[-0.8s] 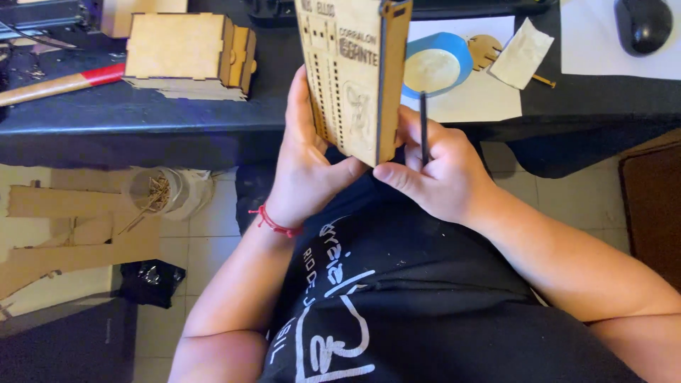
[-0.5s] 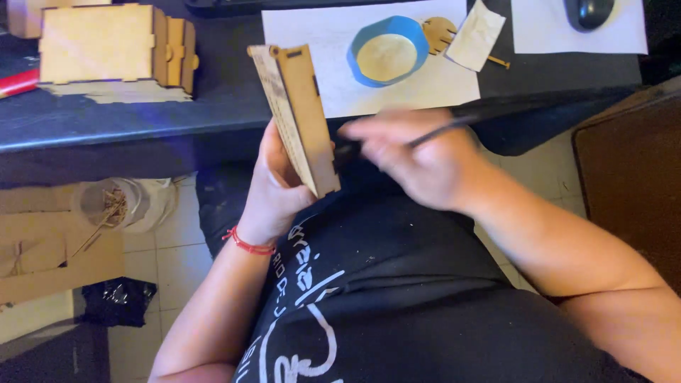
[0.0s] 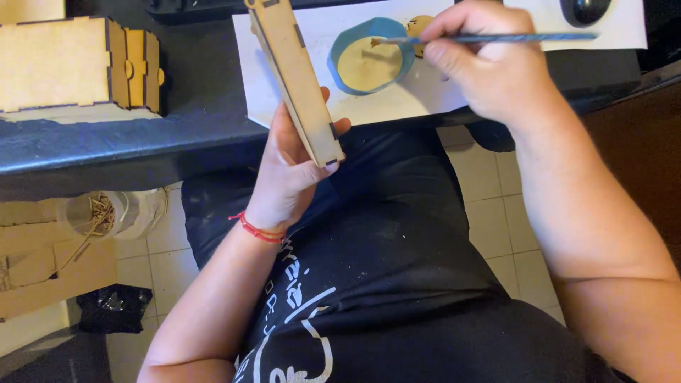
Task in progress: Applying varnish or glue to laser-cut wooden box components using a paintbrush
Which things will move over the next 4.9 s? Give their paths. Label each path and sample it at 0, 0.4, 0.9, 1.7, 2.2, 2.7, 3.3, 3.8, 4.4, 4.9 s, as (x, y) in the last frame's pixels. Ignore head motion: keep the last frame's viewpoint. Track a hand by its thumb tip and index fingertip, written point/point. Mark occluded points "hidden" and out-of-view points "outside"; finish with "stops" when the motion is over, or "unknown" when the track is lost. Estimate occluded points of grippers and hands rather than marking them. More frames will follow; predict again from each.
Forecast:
engraved laser-cut wooden box: (298, 81) (309, 76) (309, 69) (315, 80) (313, 100) (309, 100) (300, 90) (314, 102) (317, 108) (319, 104)
dark-handled paintbrush: (484, 38) (450, 27) (449, 41) (481, 2) (472, 64) (415, 210) (467, 289) (502, 133) (493, 155) (498, 224)
left hand: (338, 166)/(311, 89) (344, 155)/(318, 82) (344, 143)/(321, 77) (333, 154)/(319, 83) (335, 185)/(317, 96) (340, 200)/(314, 100) (339, 184)/(306, 99) (339, 200)/(315, 100) stops
right hand: (426, 48)/(423, 36) (399, 39)/(398, 22) (396, 51)/(394, 46) outside/(470, 3) (419, 57)/(425, 48) (379, 188)/(381, 177) (395, 254)/(395, 238) (450, 125)/(456, 102) (420, 158)/(420, 139) (438, 239)/(432, 219)

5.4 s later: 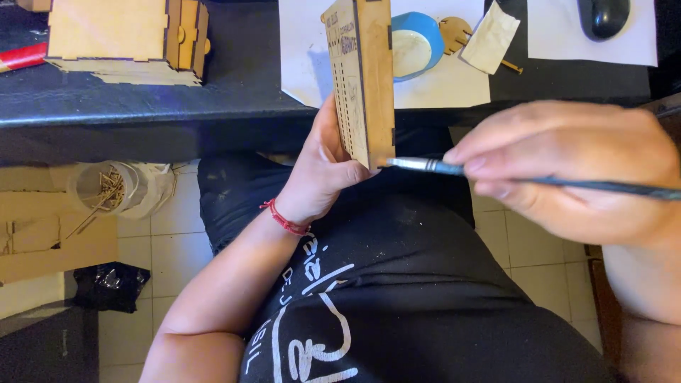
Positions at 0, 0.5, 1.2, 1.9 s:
engraved laser-cut wooden box: (363, 79) (364, 81) (363, 81) (372, 91)
dark-handled paintbrush: (532, 179) (528, 173) (536, 164) (544, 178)
left hand: (377, 167)/(357, 82) (376, 167)/(359, 80) (376, 173)/(361, 84) (378, 183)/(370, 93)
right hand: (475, 190)/(471, 172) (466, 180)/(460, 163) (485, 173)/(488, 163) (478, 173)/(477, 160)

